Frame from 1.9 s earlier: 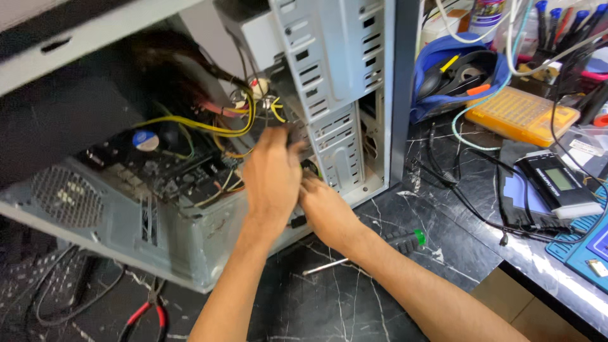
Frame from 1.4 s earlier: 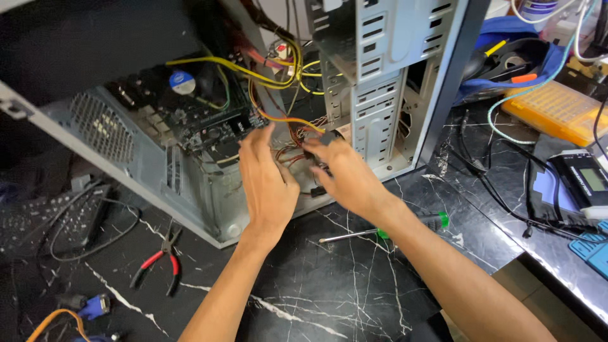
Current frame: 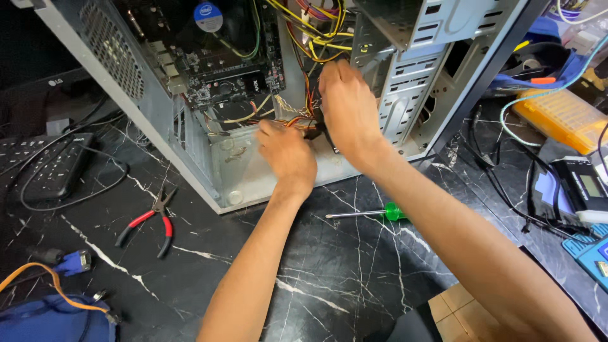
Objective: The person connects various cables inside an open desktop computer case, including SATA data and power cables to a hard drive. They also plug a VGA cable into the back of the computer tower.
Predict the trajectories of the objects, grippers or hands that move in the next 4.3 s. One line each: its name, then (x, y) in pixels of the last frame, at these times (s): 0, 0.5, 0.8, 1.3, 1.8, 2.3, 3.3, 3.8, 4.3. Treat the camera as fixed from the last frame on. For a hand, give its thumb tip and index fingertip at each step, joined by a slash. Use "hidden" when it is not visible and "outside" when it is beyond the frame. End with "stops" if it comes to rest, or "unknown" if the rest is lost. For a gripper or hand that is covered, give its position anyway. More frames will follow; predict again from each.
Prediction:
red, orange and yellow SATA power lead: (296, 123) (294, 126) (285, 130) (294, 122) stops
dark power cable with black connector: hidden hidden hidden hidden hidden hidden hidden (323, 37) (342, 50)
left hand: (298, 142)/(291, 138) (316, 150)/(313, 139) (268, 151)/(272, 134) (297, 123)/(282, 119) (263, 141)/(266, 132) (265, 140)/(264, 136) (282, 144)/(291, 136) (323, 107)/(324, 97) (344, 71)/(348, 62)
right hand: (336, 98)/(327, 89) (333, 117)/(329, 69) (346, 122)/(331, 63) (337, 125)/(315, 94) (337, 121)/(321, 101) (334, 90)/(317, 79) (322, 84)/(327, 71) (343, 75)/(326, 66) (351, 95)/(352, 50)

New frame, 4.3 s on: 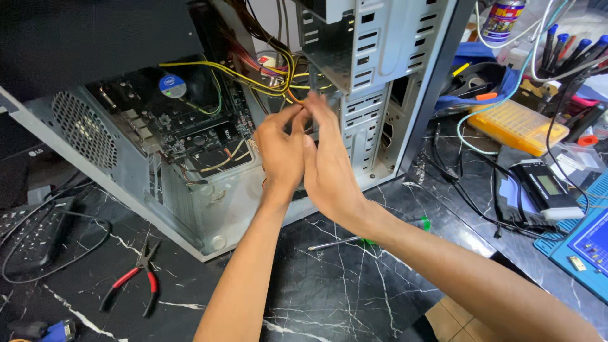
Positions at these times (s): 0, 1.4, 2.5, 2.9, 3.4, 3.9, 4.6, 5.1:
dark power cable with black connector: (296, 100) (302, 71) outside (261, 8) outside (260, 0) outside outside
left hand: (307, 113)/(309, 105) (317, 103)/(303, 81) (261, 32)/(256, 6) (272, 34)/(283, 3) (263, 41)/outside (268, 45)/outside (271, 32)/outside (269, 30)/outside
right hand: (311, 136)/(305, 99) (289, 103)/(285, 80) (296, 81)/(298, 42) (290, 51)/(294, 24) (299, 72)/(301, 40) (382, 12)/outside (399, 2)/outside (399, 7)/outside

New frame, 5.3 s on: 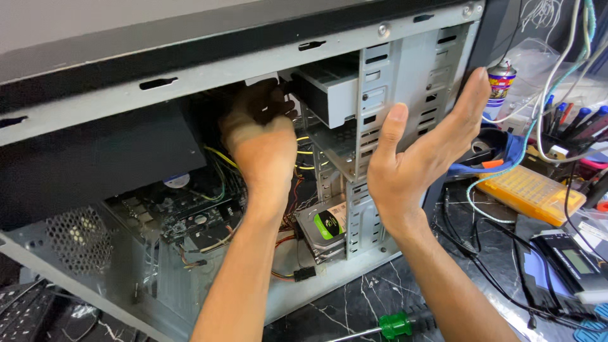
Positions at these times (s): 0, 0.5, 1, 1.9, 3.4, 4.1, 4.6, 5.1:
red, orange and yellow SATA power lead: (283, 239) (283, 239) (281, 243) (277, 248) hidden hidden hidden (276, 251)
dark power cable with black connector: (274, 98) (282, 96) (292, 116) hidden hidden hidden hidden hidden
left hand: (276, 118)/(264, 88) (274, 105)/(280, 86) (307, 194)/(309, 174) (298, 280)/(290, 272) (420, 327)/(418, 315) unknown
right hand: (406, 107)/(478, 79) (403, 109)/(479, 78) (417, 151)/(468, 122) (296, 184)/(288, 166) outside unknown

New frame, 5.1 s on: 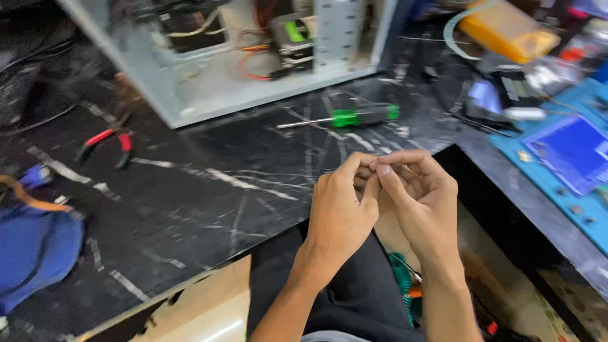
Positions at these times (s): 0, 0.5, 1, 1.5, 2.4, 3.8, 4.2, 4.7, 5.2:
orange SATA data cable: (9, 181) (9, 181) outside outside (230, 53) outside (157, 82) (267, 120) (276, 92)
black SATA cable with silver clips: hidden hidden outside outside (281, 139) (288, 149) stops
black SATA cable with cream-colored ends: hidden hidden outside outside (249, 164) (261, 174) stops
left hand: (379, 175)/(386, 170) (215, 164)/(213, 153) (53, 234)/(30, 233) (12, 248)/(32, 230) (283, 168)/(289, 163) (244, 60)/(139, 16) (364, 18)/outside outside outside
right hand: (382, 165)/(380, 158) (207, 166)/(201, 157) (27, 217)/(49, 194) outside/(10, 167) (304, 77)/(294, 100) outside outside outside outside

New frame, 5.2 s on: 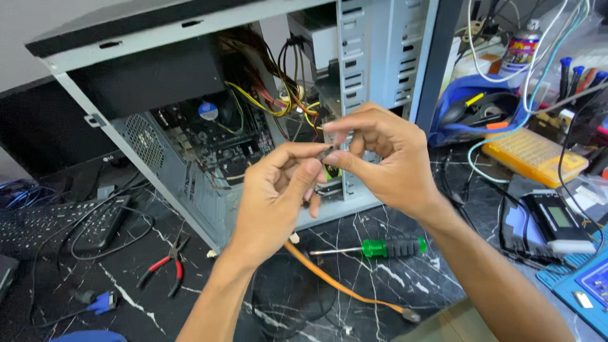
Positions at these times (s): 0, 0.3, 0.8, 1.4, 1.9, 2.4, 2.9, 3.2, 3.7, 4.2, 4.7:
orange SATA data cable: (296, 255) (305, 254) (266, 275) (332, 286) (334, 288) (345, 306) (356, 298) (363, 309) (380, 318) (365, 311) (365, 311)
black SATA cable with silver clips: (299, 318) (299, 318) (299, 318) (265, 268) (190, 262) (159, 239) (152, 281) (175, 291) (182, 289) stops
black SATA cable with cream-colored ends: (285, 331) (285, 331) (285, 331) (285, 331) (285, 331) (285, 331) (285, 331) (285, 331) (268, 330) (270, 336) (276, 293)
left hand: (318, 163)/(328, 154) (319, 129)/(327, 125) (249, 162)/(246, 162) (278, 274)/(253, 256) (190, 265)/(196, 257) (146, 244)/(157, 243) (128, 284)/(142, 291) (171, 288)/(181, 282) (294, 331)/(288, 325) (291, 334)/outside (248, 260)/(237, 269)
right hand: (325, 156)/(328, 128) (331, 152)/(331, 133) (291, 291)/(283, 243) (299, 262)/(292, 257) (299, 263)/(293, 257) (284, 284)/(275, 279) (303, 268)/(296, 264) (299, 286)/(302, 272) (314, 285)/(324, 278) (294, 268)/(298, 251) (381, 190)/(358, 200)

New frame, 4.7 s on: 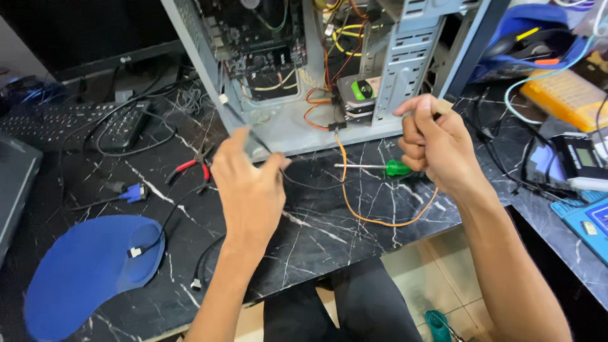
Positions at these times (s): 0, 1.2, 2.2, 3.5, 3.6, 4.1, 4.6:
black SATA cable with cream-colored ends: (309, 186) (377, 140) (331, 124) (328, 102) stops
left hand: (284, 153)/(273, 160) (339, 34)/(339, 18) (317, 61)/(314, 53) (312, 54)/(313, 38) (312, 54)/(312, 38) (312, 57)/(313, 38) (316, 64)/(315, 43)
right hand: (426, 97)/(397, 108) (363, 103)/(362, 84) (319, 54)/(336, 62) (328, 27)/(324, 43) (329, 27)/(330, 37) (315, 21)/(320, 11) (310, 24)/(318, 12)

